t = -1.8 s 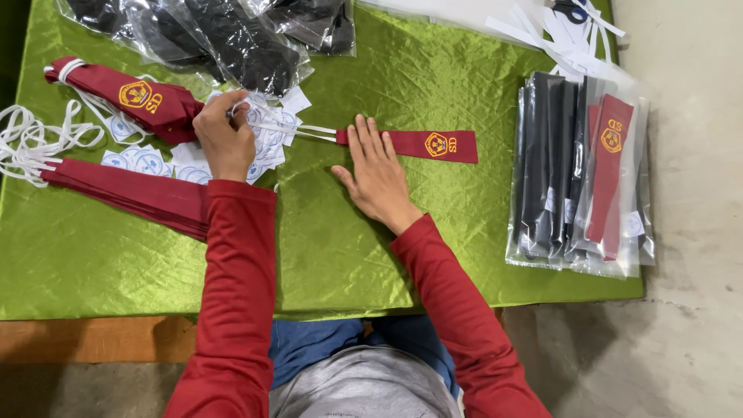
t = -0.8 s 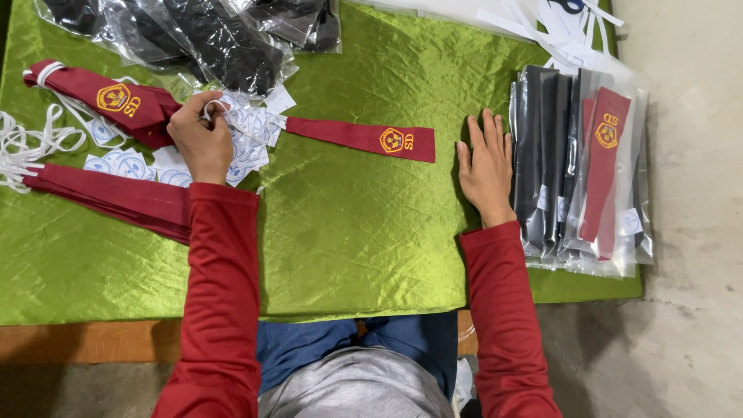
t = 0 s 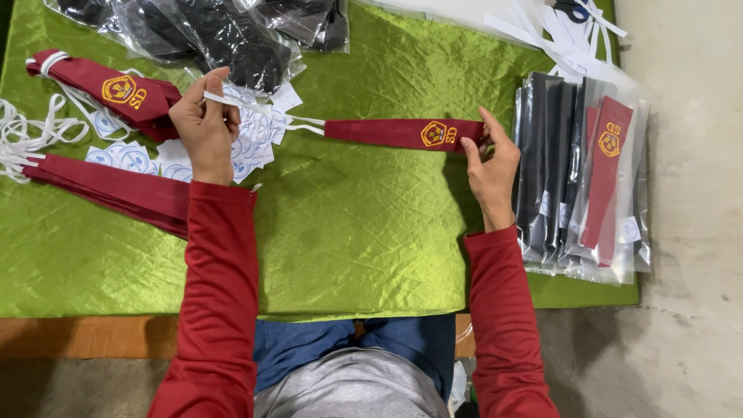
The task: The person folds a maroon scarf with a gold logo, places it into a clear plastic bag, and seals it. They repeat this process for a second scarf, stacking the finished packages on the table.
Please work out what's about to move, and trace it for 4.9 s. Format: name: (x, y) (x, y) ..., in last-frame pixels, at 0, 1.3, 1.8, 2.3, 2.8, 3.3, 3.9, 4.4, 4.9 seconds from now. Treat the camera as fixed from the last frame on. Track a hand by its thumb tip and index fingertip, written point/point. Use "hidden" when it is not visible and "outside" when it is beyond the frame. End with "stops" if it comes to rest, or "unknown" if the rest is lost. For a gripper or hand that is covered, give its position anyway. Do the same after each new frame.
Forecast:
maroon scarf with gold logo: (404, 134) (400, 143) stops
left hand: (216, 77)/(229, 72) (343, 114)/(363, 93) (293, 149)/(327, 122) (306, 160)/(326, 137) (309, 159)/(329, 137) (308, 160)/(328, 149) (308, 159)/(328, 149) (308, 162)/(329, 144) (308, 164)/(332, 142)
right hand: (463, 139)/(477, 111) (354, 167)/(360, 162) (373, 163)/(381, 147) (374, 168)/(385, 161) (404, 145)/(401, 141) (403, 157)/(404, 151) (421, 147)/(418, 140) (434, 154)/(422, 135) (404, 141)/(404, 116)

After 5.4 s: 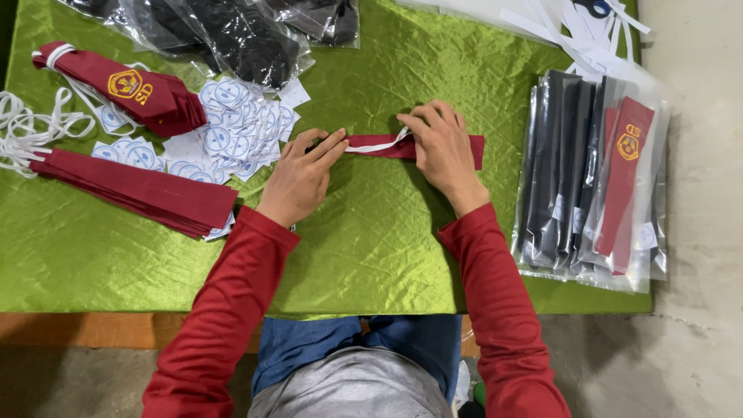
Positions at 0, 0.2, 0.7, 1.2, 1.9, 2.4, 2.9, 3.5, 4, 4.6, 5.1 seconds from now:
maroon scarf with gold logo: (409, 147) (408, 148) (410, 149) (411, 146) (412, 147) (410, 156) (410, 156) (412, 153) (416, 158) (386, 170) (421, 193)
left hand: (319, 165)/(344, 144) (320, 166)/(344, 144) (320, 168)/(345, 146) (320, 166)/(346, 143) (324, 168)/(342, 142) (341, 160)/(344, 147) (330, 161)/(337, 131) (320, 164)/(329, 119) (332, 160)/(348, 143) (377, 185)/(381, 153) (424, 204)/(432, 212)
right hand: (418, 136)/(401, 119) (421, 143)/(419, 138) (434, 149)/(432, 150) (444, 156)/(439, 152) (449, 168)/(439, 155) (385, 170)/(384, 159) (346, 169)/(340, 151) (340, 165)/(345, 153) (346, 159)/(347, 157) (364, 165)/(352, 163) (440, 109)/(431, 104)

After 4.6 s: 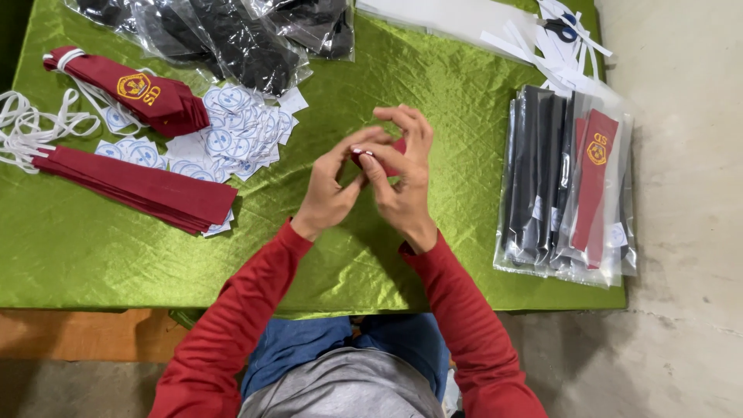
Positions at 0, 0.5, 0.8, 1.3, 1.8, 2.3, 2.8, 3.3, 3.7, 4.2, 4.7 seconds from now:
maroon scarf with gold logo: (389, 154) (419, 181) (409, 187) (403, 189) (398, 192) (397, 190) (392, 189) (389, 187) stops
left hand: (380, 171)/(385, 139) (422, 191)/(429, 198) (408, 193)/(418, 202) (394, 196)/(394, 214) (401, 206)/(396, 185) (399, 211)/(400, 197) (391, 242)/(387, 222) (383, 272)/(385, 257) (375, 275)/(376, 266) stops
right hand: (369, 148)/(359, 146) (436, 105)/(428, 100) (420, 113)/(416, 109) (406, 120)/(406, 116) (406, 122)/(409, 117) (405, 122)/(411, 118) (402, 122)/(407, 119) (396, 117)/(421, 128) (388, 112)/(417, 127) (388, 112)/(418, 126) (391, 156)/(395, 146)

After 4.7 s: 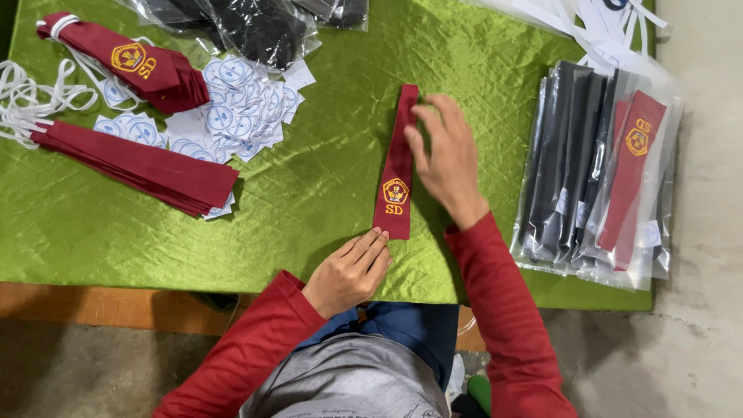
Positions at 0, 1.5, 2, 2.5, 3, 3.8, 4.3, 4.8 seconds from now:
left hand: (389, 258)/(388, 249) (386, 260)/(386, 253) (387, 260)/(385, 251) (387, 260)/(385, 251) (388, 259)/(385, 251) (392, 220)/(393, 183) (393, 220)/(387, 188) (388, 217)/(393, 188)
right hand: (408, 130)/(413, 119) (399, 114)/(396, 79) (408, 97)/(418, 93) (415, 88)/(416, 86) (412, 88)/(417, 91) (413, 87)/(417, 91) (413, 86)/(417, 92) (405, 88)/(420, 87)

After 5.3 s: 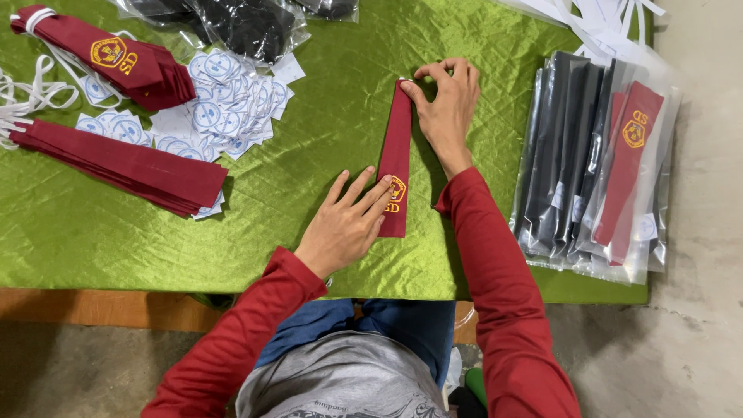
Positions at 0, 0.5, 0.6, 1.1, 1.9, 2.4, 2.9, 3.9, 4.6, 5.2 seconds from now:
clear plastic bag: hidden hidden hidden hidden hidden hidden outside (439, 1) (430, 18) (409, 14)
left hand: (385, 216)/(394, 186) (386, 215)/(397, 186) (387, 215)/(397, 188) (387, 163)/(372, 130) (373, 114)/(366, 101) (351, 61)/(359, 60) (327, 44)/(336, 34) (331, 48)/(341, 40) (356, 69)/(359, 62) (394, 70)/(385, 36)
right hand: (401, 81)/(417, 80) (405, 78)/(411, 81) (405, 77)/(411, 80) (401, 79)/(411, 82) (412, 74)/(416, 80) (479, 28)/(471, 30) outside outside (438, 79)/(441, 80) (423, 77)/(428, 71)

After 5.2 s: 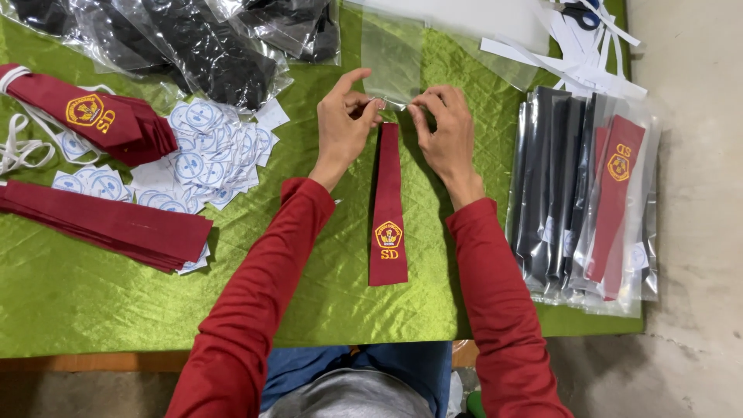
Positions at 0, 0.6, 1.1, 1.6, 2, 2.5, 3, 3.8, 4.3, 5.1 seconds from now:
clear plastic bag: (392, 49) (393, 51) (390, 53) (390, 55) (388, 57) (393, 59) (392, 58) (387, 64) (393, 75) (391, 106)
left hand: (380, 102)/(370, 70) (382, 105)/(379, 84) (377, 106)/(370, 91) (372, 118)/(370, 94) (375, 127)/(369, 98) (377, 135)/(371, 104) (376, 138)/(372, 108) (374, 149)/(370, 118) (373, 166)/(371, 132) (373, 207)/(373, 179)
right hand: (409, 107)/(414, 101) (415, 109)/(425, 112) (402, 112)/(421, 121) (403, 116)/(423, 127) (405, 122)/(425, 134) (403, 133)/(423, 144) (403, 136)/(422, 148) (408, 144)/(426, 155) (409, 164)/(426, 173) (408, 205)/(426, 215)

